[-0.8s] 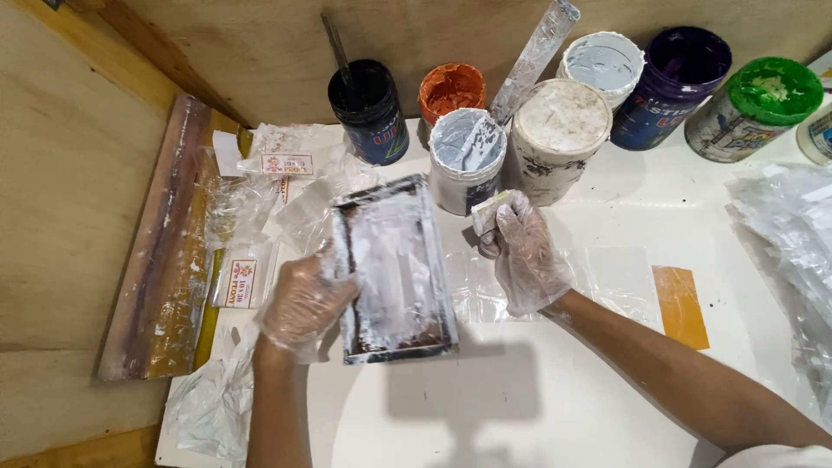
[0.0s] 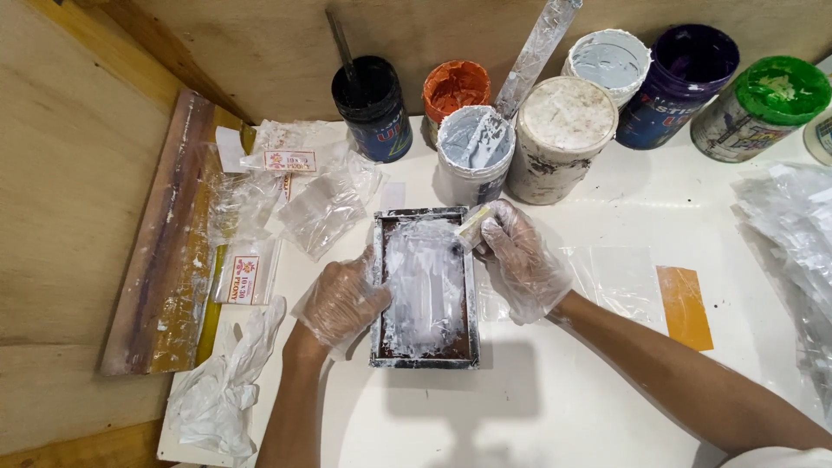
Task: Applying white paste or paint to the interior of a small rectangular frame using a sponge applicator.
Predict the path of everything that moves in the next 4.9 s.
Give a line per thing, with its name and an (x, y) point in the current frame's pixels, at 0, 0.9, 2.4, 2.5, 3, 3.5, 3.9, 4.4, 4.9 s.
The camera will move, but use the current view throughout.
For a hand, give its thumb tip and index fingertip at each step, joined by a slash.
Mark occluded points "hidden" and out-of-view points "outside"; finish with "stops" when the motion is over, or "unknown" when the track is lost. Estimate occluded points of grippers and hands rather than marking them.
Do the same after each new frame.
small rectangular screen-printing frame: (424, 287) (391, 276) (428, 284) stops
small paint-stained sponge applicator: (474, 225) (480, 224) (472, 223) (473, 223) (472, 224) (473, 225) (471, 225) (465, 226) (424, 236)
left hand: (387, 287)/(367, 288) (359, 287)/(353, 290) (399, 282)/(371, 292) (393, 290)/(371, 292) (395, 286)/(376, 272) (391, 285)/(378, 278) (409, 273)/(373, 238) (407, 287)/(371, 239) (404, 296)/(378, 240)
right hand: (474, 212)/(468, 215) (481, 207)/(476, 221) (489, 254)/(489, 218) (488, 252)/(489, 217) (486, 258)/(490, 217) (488, 206)/(486, 213) (478, 208)/(477, 216) (468, 213)/(466, 215) (422, 241)/(421, 239)

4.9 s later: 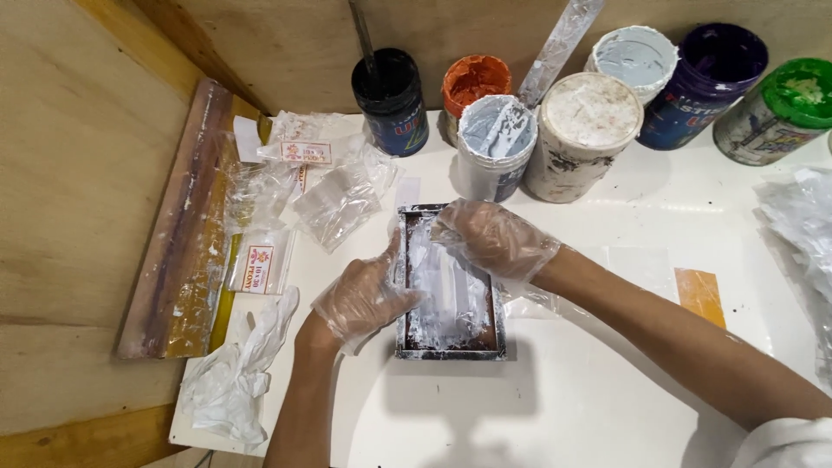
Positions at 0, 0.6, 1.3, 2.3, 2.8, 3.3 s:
small rectangular screen-printing frame: (450, 282) (447, 279) (447, 282) (388, 251) (340, 221) (380, 250)
small paint-stained sponge applicator: (442, 230) (438, 248) (452, 309) (528, 217) (529, 225) (530, 227)
left hand: (421, 290)/(395, 233) (419, 292)/(392, 236) (417, 305)/(408, 249) (346, 263)/(333, 252) (315, 248)/(283, 226) (340, 264)/(328, 235)
right hand: (441, 236)/(439, 234) (445, 250)/(430, 255) (473, 307)/(458, 296) (537, 205)/(541, 220) (531, 215)/(532, 234) (543, 217)/(548, 243)

